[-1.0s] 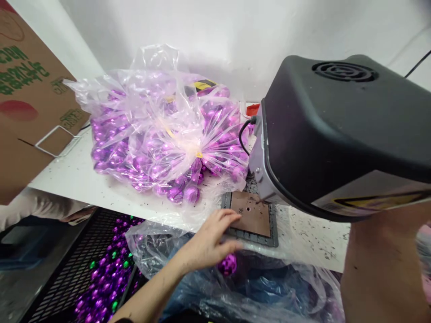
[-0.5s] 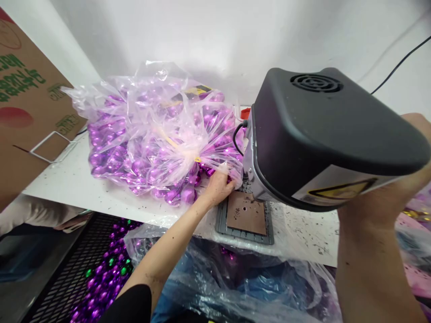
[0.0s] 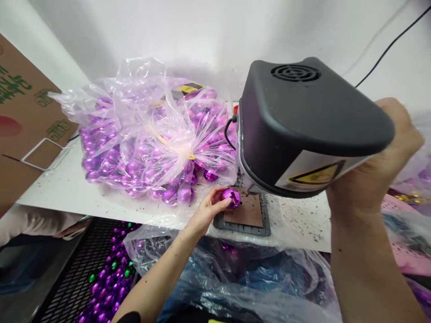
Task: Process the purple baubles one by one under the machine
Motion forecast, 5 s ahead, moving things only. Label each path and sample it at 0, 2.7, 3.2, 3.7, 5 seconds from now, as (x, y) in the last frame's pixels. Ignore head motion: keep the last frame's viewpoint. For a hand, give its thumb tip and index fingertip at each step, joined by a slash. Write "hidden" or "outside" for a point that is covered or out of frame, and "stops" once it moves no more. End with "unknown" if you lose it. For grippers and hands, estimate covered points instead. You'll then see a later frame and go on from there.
purple bauble: (232, 197) (245, 199) (239, 211) (223, 267) hidden
purple bauble: (211, 174) (211, 174) (211, 174) (210, 172) (118, 246)
left hand: (232, 198)/(231, 189) (249, 208)/(246, 193) (249, 222)/(244, 198) (209, 182)/(219, 168) (128, 243)/(127, 229)
right hand: (361, 106)/(340, 131) (291, 211)/(294, 210) (373, 108)/(337, 124) (365, 110)/(341, 133) unknown

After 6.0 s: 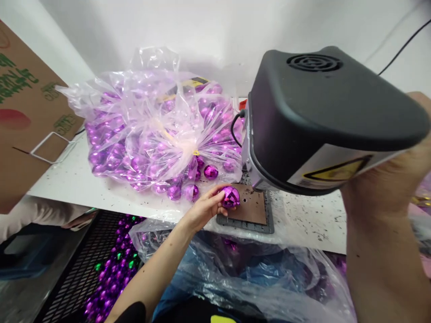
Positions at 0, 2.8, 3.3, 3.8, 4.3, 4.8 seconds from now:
purple bauble: (230, 197) (248, 200) (234, 235) hidden hidden hidden
purple bauble: (211, 172) (211, 172) (211, 172) (216, 173) (239, 191) (249, 199)
left hand: (227, 193)/(232, 185) (256, 207)/(255, 192) (239, 247)/(246, 217) (219, 176)/(216, 166) (243, 193)/(241, 183) (254, 206)/(248, 189)

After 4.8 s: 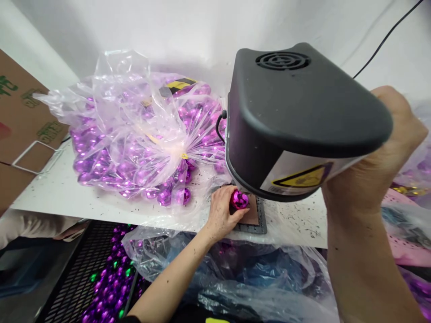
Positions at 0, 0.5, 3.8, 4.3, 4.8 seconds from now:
purple bauble: hidden hidden (184, 181) (181, 177) (209, 197)
left hand: (246, 207)/(239, 190) (244, 207)/(242, 190) (139, 236)/(145, 220) (189, 185)/(197, 179) (215, 207)/(212, 183)

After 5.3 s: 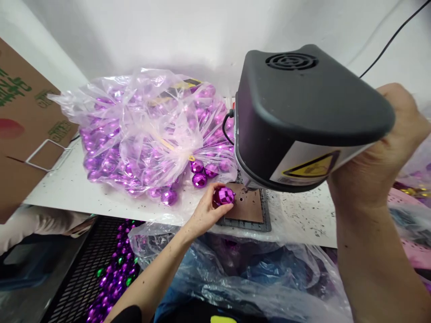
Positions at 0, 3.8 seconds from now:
purple bauble: (199, 179) (233, 193)
left hand: (233, 203)/(226, 186) (231, 194)/(233, 181)
right hand: (361, 93)/(343, 121) (378, 107)/(337, 129)

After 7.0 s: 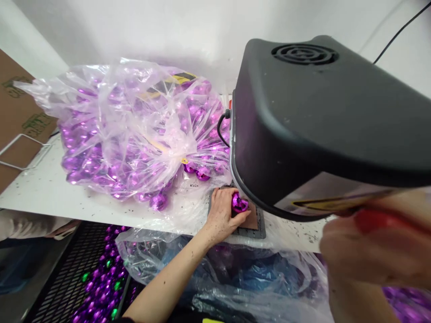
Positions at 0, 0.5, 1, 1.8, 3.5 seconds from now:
purple bauble: (239, 204) (220, 259) hidden hidden hidden
purple bauble: (203, 172) (203, 172) (200, 177) (232, 198) (239, 203)
left hand: (249, 211)/(243, 194) (220, 215)/(219, 194) (205, 183)/(203, 170) (239, 202)/(235, 190) (246, 213)/(243, 192)

